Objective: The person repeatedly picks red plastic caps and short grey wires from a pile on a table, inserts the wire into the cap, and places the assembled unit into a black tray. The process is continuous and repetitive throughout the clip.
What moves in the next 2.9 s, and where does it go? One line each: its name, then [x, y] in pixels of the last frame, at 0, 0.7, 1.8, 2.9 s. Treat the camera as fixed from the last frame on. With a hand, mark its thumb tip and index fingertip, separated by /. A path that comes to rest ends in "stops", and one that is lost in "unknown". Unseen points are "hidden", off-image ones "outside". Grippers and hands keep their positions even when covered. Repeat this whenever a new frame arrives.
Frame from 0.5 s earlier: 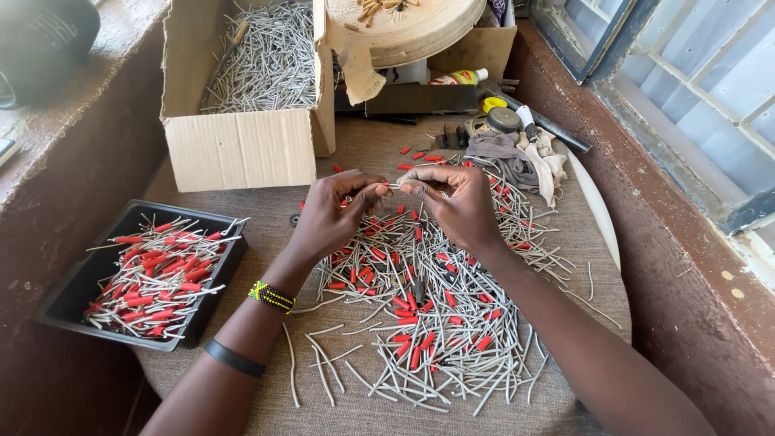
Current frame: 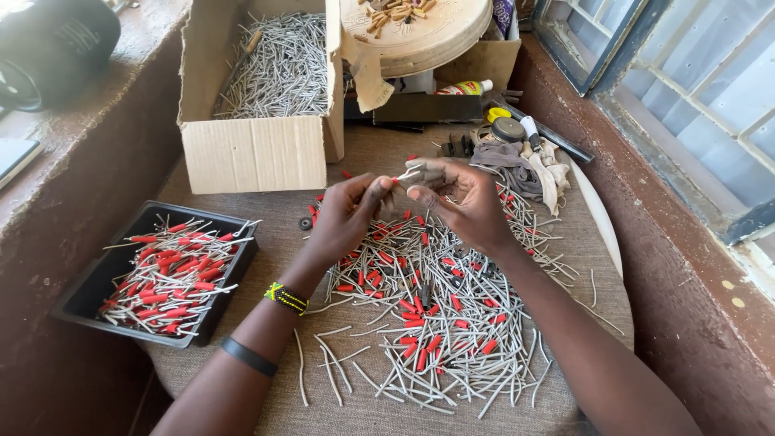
grey wire with red cap: [402, 179] [240, 251] hidden hidden
short grey wire: hidden hidden [395, 213] [404, 234]
left hand: [389, 182]/[395, 208] [423, 226]/[417, 223] [393, 205]/[394, 198] [396, 239]/[395, 231]
right hand: [412, 192]/[412, 167] [242, 238]/[243, 226] [423, 244]/[419, 219] [434, 260]/[422, 254]

